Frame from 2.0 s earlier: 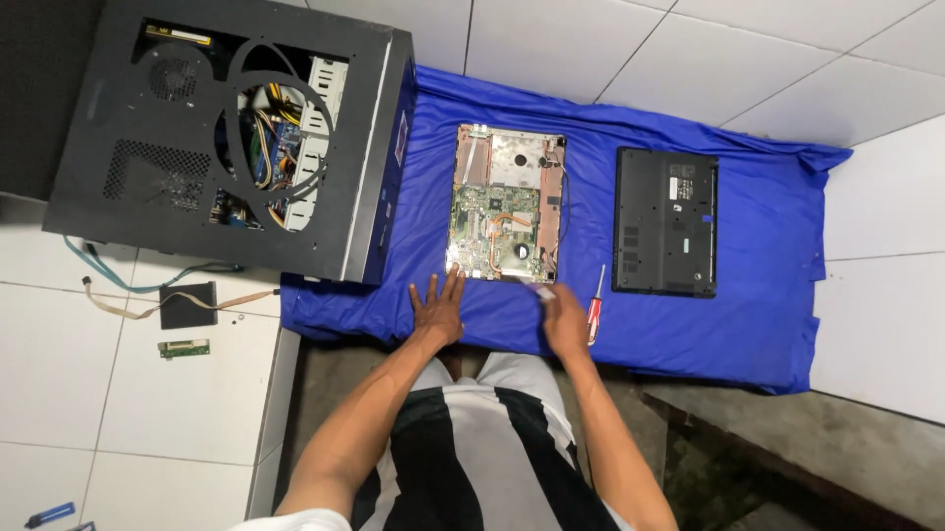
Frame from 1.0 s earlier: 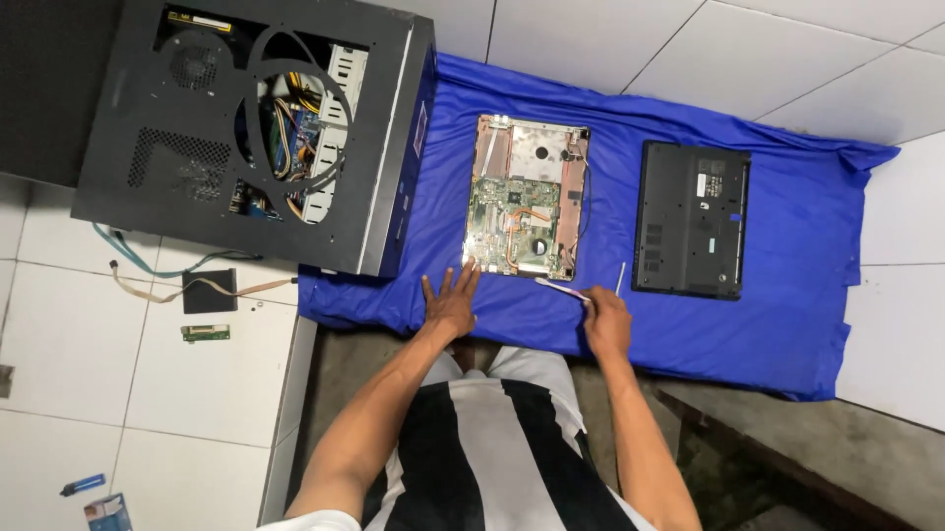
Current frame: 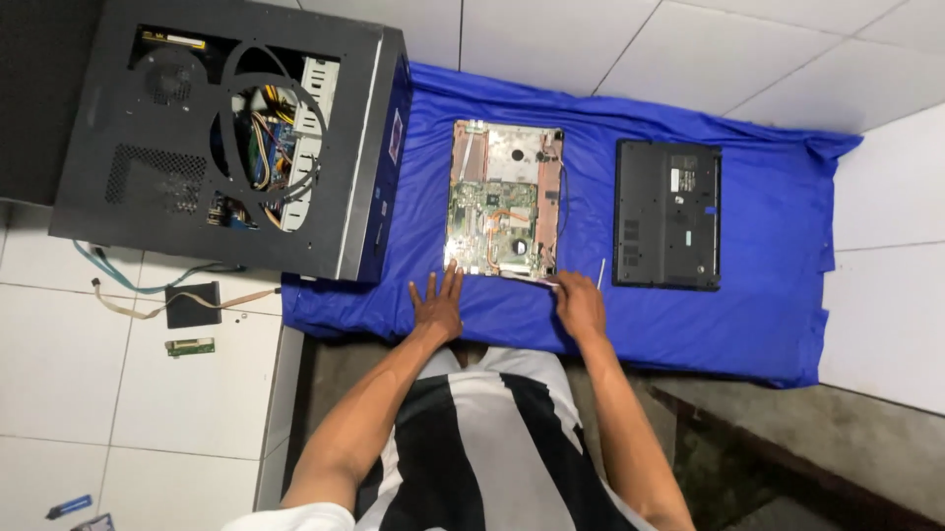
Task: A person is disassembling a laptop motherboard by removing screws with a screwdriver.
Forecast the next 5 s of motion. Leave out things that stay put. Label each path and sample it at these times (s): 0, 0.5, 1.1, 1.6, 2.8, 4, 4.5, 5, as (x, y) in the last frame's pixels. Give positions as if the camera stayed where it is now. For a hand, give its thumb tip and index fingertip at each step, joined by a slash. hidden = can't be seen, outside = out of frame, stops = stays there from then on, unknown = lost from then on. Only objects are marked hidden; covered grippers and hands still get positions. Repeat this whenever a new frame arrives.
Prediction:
white and pink toothbrush: (534, 279) (557, 288) (537, 255) (519, 229) (532, 237) (502, 216) (464, 210) (467, 265)
right hand: (556, 289)/(549, 283) (567, 315)/(566, 310) (546, 280)/(547, 271) (540, 264)/(533, 241) (530, 262)/(534, 249) (521, 238)/(505, 224) (490, 235)/(470, 223) (492, 272)/(474, 263)

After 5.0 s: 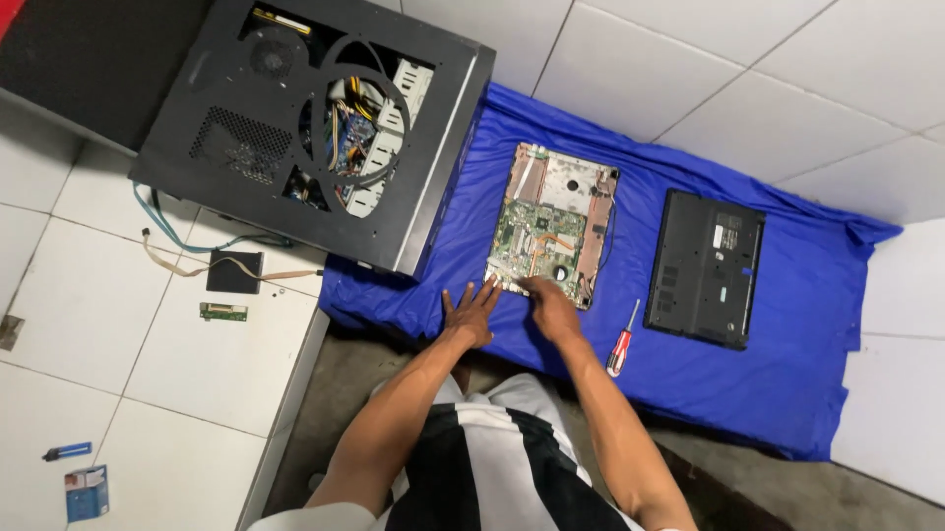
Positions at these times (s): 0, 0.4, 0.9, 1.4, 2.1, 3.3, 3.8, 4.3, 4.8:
white and pink toothbrush: (511, 282) (497, 276) (502, 286) (517, 301) (532, 298) (572, 261) (563, 247) (571, 284) (593, 316)
right hand: (534, 292)/(517, 281) (527, 311)/(516, 286) (532, 327)/(521, 298) (539, 343)/(529, 313) (545, 322)/(541, 307) (593, 281)/(586, 271) (584, 263)/(575, 252) (578, 295)/(568, 282) (593, 328)/(585, 312)

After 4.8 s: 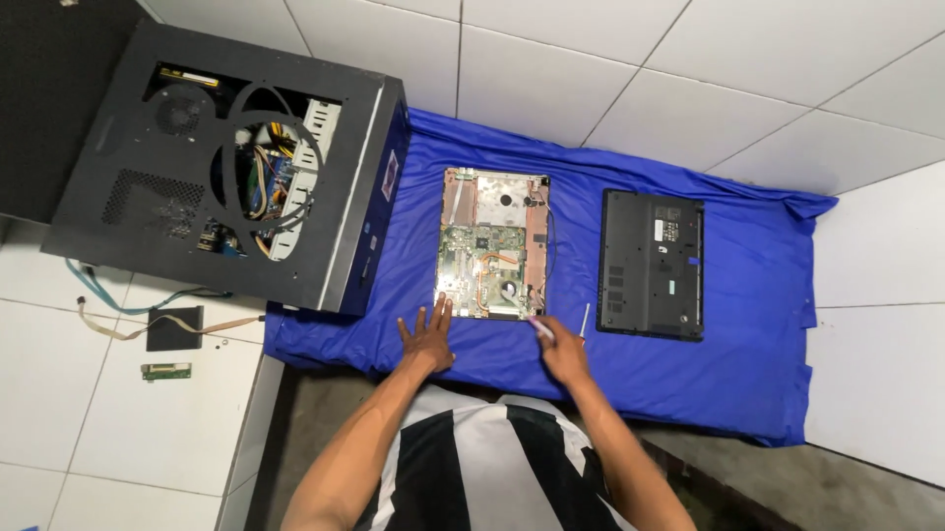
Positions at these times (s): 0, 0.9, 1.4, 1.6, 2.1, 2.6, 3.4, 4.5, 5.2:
white and pink toothbrush: (539, 326) (529, 320) (563, 292) (553, 288) (550, 286) (529, 287) (540, 262) (503, 248) (464, 262)
right hand: (540, 338)/(532, 323) (541, 335)/(533, 322) (580, 312)/(574, 297) (572, 309)/(562, 292) (573, 303)/(559, 289) (527, 307)/(529, 298) (543, 293)/(542, 283) (522, 268)/(511, 249) (490, 271)/(473, 263)

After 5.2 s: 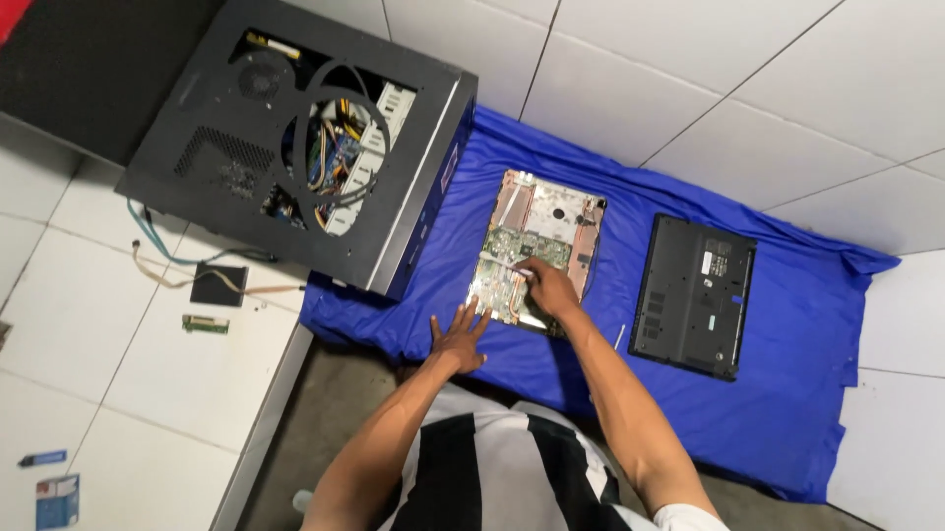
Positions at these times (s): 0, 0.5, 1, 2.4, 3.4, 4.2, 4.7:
white and pink toothbrush: (506, 264) (496, 301) (506, 321) (547, 338) (588, 344) (573, 333) (571, 299)
right hand: (532, 278)/(516, 267) (518, 315)/(502, 307) (535, 332)/(520, 325) (574, 351)/(558, 342) (612, 369)/(599, 352) (594, 356)/(584, 339) (582, 328)/(578, 309)

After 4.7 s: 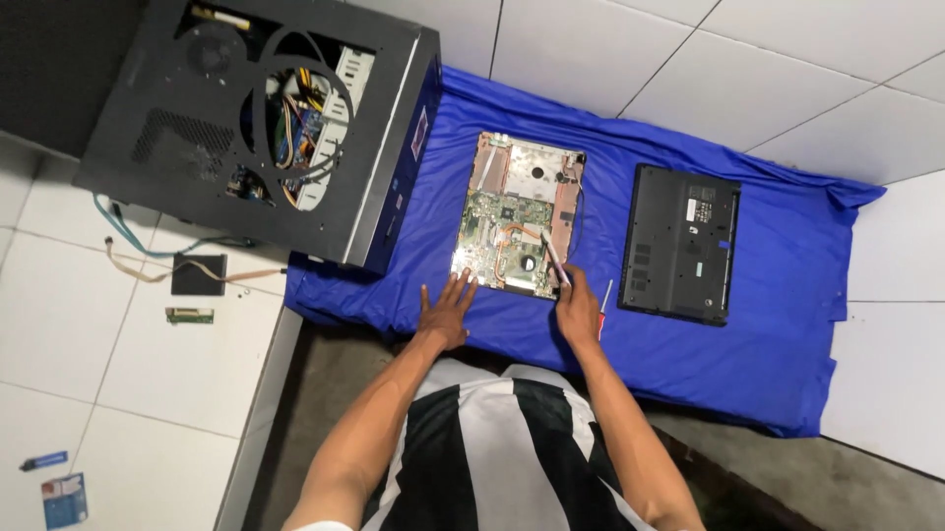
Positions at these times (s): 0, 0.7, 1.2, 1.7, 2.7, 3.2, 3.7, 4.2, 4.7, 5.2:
white and pink toothbrush: (555, 258) (546, 261) (553, 239) (563, 243) (538, 236) (501, 225) (503, 234) (514, 268) (505, 258) (477, 270)
left hand: (465, 331)/(475, 280) (465, 333)/(475, 282) (465, 331)/(476, 279) (466, 332)/(475, 281) (466, 332)/(475, 281) (466, 333)/(474, 282) (467, 332)/(474, 282) (470, 325)/(469, 280) (478, 324)/(461, 279) (467, 322)/(451, 275)
right hand: (567, 286)/(563, 267) (542, 281)/(549, 264) (545, 263)/(551, 244) (556, 253)/(554, 234) (549, 251)/(543, 238) (527, 236)/(511, 224) (515, 232)/(501, 224) (533, 273)/(522, 263) (527, 275)/(518, 260) (500, 281)/(486, 273)

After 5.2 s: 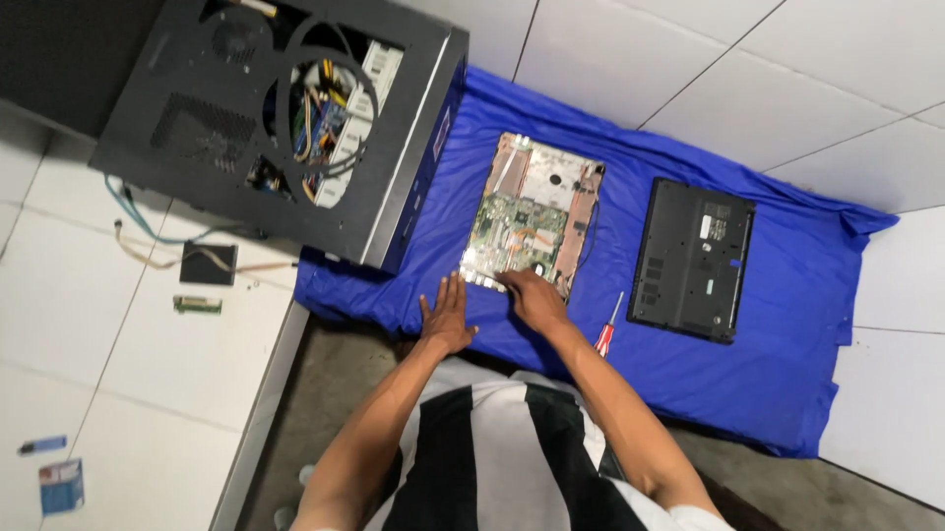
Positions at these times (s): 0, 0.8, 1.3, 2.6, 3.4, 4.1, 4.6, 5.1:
white and pink toothbrush: (489, 276) (541, 294) (536, 294) (528, 298) (506, 297) (487, 291) (498, 292) (511, 284)
left hand: (475, 327)/(461, 279) (490, 332)/(480, 281) (484, 333)/(481, 282) (487, 328)/(481, 283) (466, 331)/(485, 284) (461, 331)/(483, 288) stops
right hand: (511, 288)/(497, 280) (574, 311)/(555, 299) (562, 309)/(545, 298) (545, 323)/(534, 303) (499, 330)/(505, 313) (482, 326)/(489, 307) (521, 325)/(514, 308) (546, 299)/(530, 290)

